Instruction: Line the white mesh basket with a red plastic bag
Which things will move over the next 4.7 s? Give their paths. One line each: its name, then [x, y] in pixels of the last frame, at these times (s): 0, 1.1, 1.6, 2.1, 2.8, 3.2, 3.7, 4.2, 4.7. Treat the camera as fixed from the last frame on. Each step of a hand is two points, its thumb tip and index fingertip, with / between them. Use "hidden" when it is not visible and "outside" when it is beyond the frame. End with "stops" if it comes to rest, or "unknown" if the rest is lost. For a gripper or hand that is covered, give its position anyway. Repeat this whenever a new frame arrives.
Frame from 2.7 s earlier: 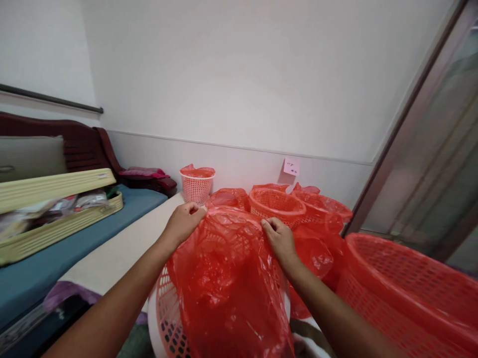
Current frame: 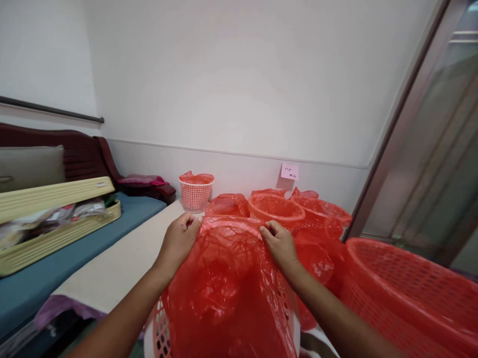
white mesh basket: [223, 301] [225, 290] [228, 293] [241, 291] [239, 295] [237, 293] [229, 284] [223, 263] [220, 260]
red plastic bag: [228, 288] [228, 284] [232, 288] [243, 285] [240, 287] [239, 277] [232, 270] [225, 251] [227, 239]
left hand: [202, 217]/[196, 230] [200, 212]/[196, 220] [207, 211]/[202, 220] [194, 225]/[190, 233] [187, 259]/[178, 273] [175, 266]/[173, 269] [175, 269]/[178, 261] [177, 254]/[176, 250] [170, 242]/[177, 224]
right hand: [261, 227]/[266, 235] [257, 233]/[257, 232] [265, 217]/[265, 218] [252, 225]/[257, 229] [251, 225]/[257, 231] [251, 225]/[257, 230] [244, 219]/[249, 225] [238, 217]/[241, 220] [246, 214]/[247, 221]

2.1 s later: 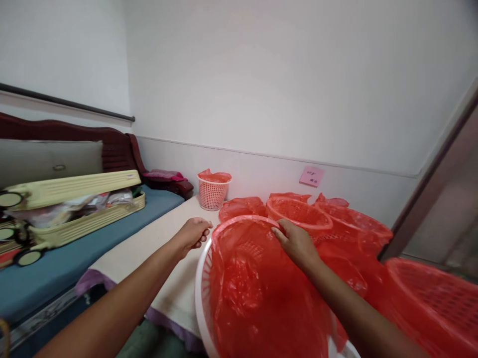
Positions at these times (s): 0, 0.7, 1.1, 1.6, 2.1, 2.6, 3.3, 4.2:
white mesh basket: [263, 296] [262, 300] [259, 298] [249, 287] [241, 263] stops
red plastic bag: [263, 290] [260, 292] [258, 281] [250, 273] [243, 252] [244, 240] stops
left hand: [214, 222]/[210, 229] [208, 255]/[198, 267] [196, 259]/[193, 263] [195, 263]/[198, 255] [197, 248]/[196, 244] [190, 236]/[197, 219] [196, 232]/[197, 234] [209, 236]/[221, 229]
right hand: [273, 229]/[279, 234] [273, 229]/[279, 235] [272, 229]/[279, 235] [264, 221]/[270, 228] [256, 218]/[260, 222] [266, 216]/[267, 223] [290, 253]/[283, 243] [289, 252]/[276, 239]

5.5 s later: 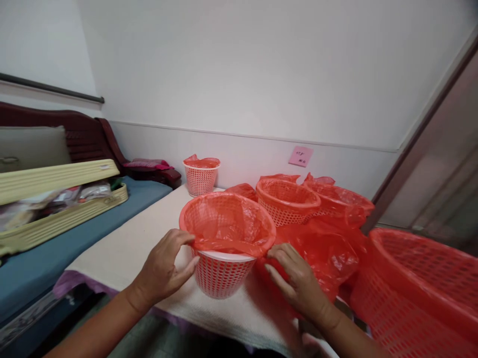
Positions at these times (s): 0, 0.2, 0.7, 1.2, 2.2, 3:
left hand: [193, 256]/[197, 237] [199, 251]/[205, 233] [204, 245]/[200, 252] [200, 251]/[201, 253] [218, 264]/[216, 259] [221, 267]/[218, 258]
right hand: [271, 265]/[266, 261] [269, 265]/[265, 265] [264, 255]/[262, 253] [264, 258]/[266, 267] [265, 261]/[265, 264] [264, 257]/[263, 257]

